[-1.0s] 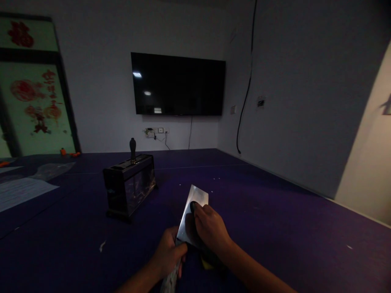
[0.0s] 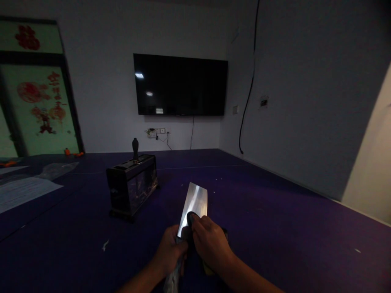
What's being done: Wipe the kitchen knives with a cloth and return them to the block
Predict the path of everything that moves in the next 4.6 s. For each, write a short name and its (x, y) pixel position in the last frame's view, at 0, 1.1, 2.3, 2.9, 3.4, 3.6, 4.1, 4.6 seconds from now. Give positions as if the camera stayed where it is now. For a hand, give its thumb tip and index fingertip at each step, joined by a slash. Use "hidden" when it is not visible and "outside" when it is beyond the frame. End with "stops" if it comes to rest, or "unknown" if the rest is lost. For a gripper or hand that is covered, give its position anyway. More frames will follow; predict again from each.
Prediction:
right hand: (196, 230)/(188, 227) (199, 231)/(190, 226) (205, 219)/(197, 219) (194, 236)/(191, 243) (199, 227)/(193, 233) (198, 224)/(193, 228) (194, 230)/(187, 231) (192, 236)/(183, 233)

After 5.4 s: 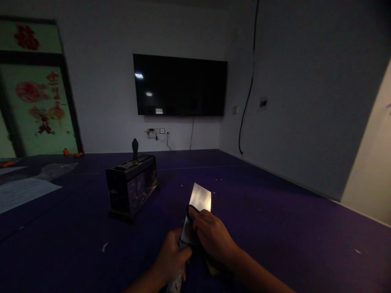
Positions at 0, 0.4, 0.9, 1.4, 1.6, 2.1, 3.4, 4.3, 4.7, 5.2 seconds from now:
steel cleaver: (191, 225) (191, 220) (190, 226) (189, 222) (190, 229) (188, 221) (192, 229) (194, 231) (194, 235) (192, 234)
dark gray and yellow cloth: (207, 242) (205, 244) (206, 243) (205, 246) (209, 242) (204, 247) (215, 233) (215, 231) (216, 229) (213, 231)
left hand: (191, 253)/(193, 243) (189, 247)/(190, 242) (191, 252)/(194, 245) (190, 246)/(190, 244) (190, 254)/(194, 247) (191, 240)/(189, 238) (193, 251)/(194, 247) (194, 256)/(196, 251) (191, 258)/(195, 251) (190, 258)/(193, 252)
right hand: (200, 226)/(193, 232) (196, 237)/(192, 246) (199, 229)/(191, 234) (195, 234)/(191, 242) (203, 222)/(195, 226) (194, 245)/(195, 255) (210, 214)/(202, 214) (209, 215)/(203, 220) (214, 207)/(204, 201) (210, 210)/(204, 213)

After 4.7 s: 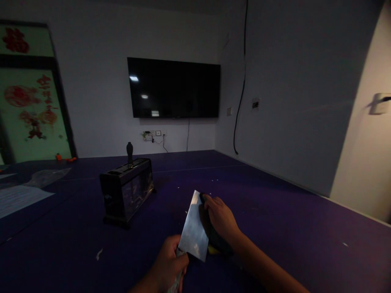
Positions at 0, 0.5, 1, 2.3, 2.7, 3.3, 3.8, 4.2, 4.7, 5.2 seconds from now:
right hand: (211, 206)/(201, 201) (207, 210)/(202, 213) (207, 213)/(202, 215) (210, 209)/(205, 211) (211, 207)/(205, 207) (208, 211)/(202, 208) (208, 211)/(203, 211) (209, 208)/(204, 210) (210, 206)/(205, 207) (207, 207)/(202, 204)

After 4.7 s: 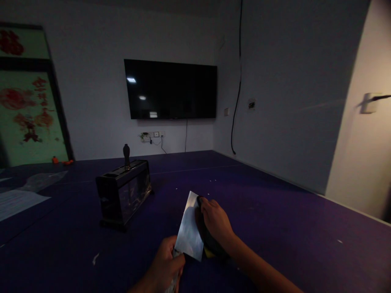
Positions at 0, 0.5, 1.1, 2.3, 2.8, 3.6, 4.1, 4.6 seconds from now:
left hand: (184, 259)/(188, 251) (185, 259)/(189, 252) (185, 258)/(188, 251) (186, 256)/(187, 248) (185, 251)/(185, 246) (186, 255)/(188, 244) (186, 264)/(191, 255) (187, 265)/(192, 256)
right hand: (204, 208)/(199, 208) (202, 209)/(196, 206) (199, 214)/(193, 209) (205, 208)/(201, 203) (197, 218)/(192, 220) (206, 208)/(201, 207) (204, 207)/(199, 212) (204, 206)/(199, 210)

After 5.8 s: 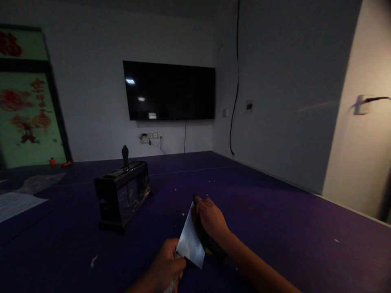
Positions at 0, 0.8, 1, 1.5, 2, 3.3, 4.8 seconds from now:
left hand: (187, 266)/(193, 262) (187, 265)/(189, 260) (185, 266)/(191, 260) (186, 265)/(190, 261) (185, 267)/(190, 261) (185, 265)/(190, 256) (184, 258)/(185, 247)
right hand: (201, 209)/(195, 212) (201, 210)/(194, 208) (201, 211)/(194, 207) (201, 210)/(195, 208) (202, 211)/(196, 213) (201, 213)/(194, 214) (210, 206)/(204, 206)

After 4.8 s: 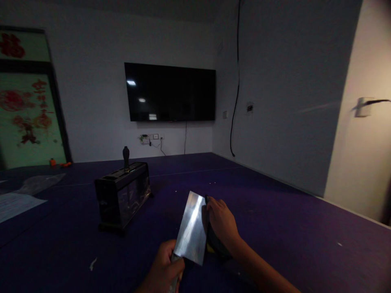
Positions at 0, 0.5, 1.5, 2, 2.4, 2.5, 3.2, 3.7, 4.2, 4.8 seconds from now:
steel cleaver: (189, 237) (188, 234) (193, 245) (193, 246) (192, 246) (192, 244) (195, 245) (191, 244) (192, 242) (192, 241)
left hand: (186, 262)/(186, 250) (184, 259)/(185, 250) (188, 270)/(191, 262) (187, 271)/(190, 263) (187, 270)/(191, 266) (187, 270)/(191, 265) (191, 272)/(194, 266) (189, 269)/(191, 263) (186, 268)/(189, 255) (186, 266)/(188, 252)
right hand: (212, 208)/(206, 209) (212, 210)/(205, 212) (210, 209)/(202, 198) (208, 207)/(198, 201) (208, 209)/(198, 205) (208, 210)/(199, 208) (208, 207)/(199, 202) (209, 210)/(200, 208) (212, 210)/(202, 207) (214, 208)/(206, 202)

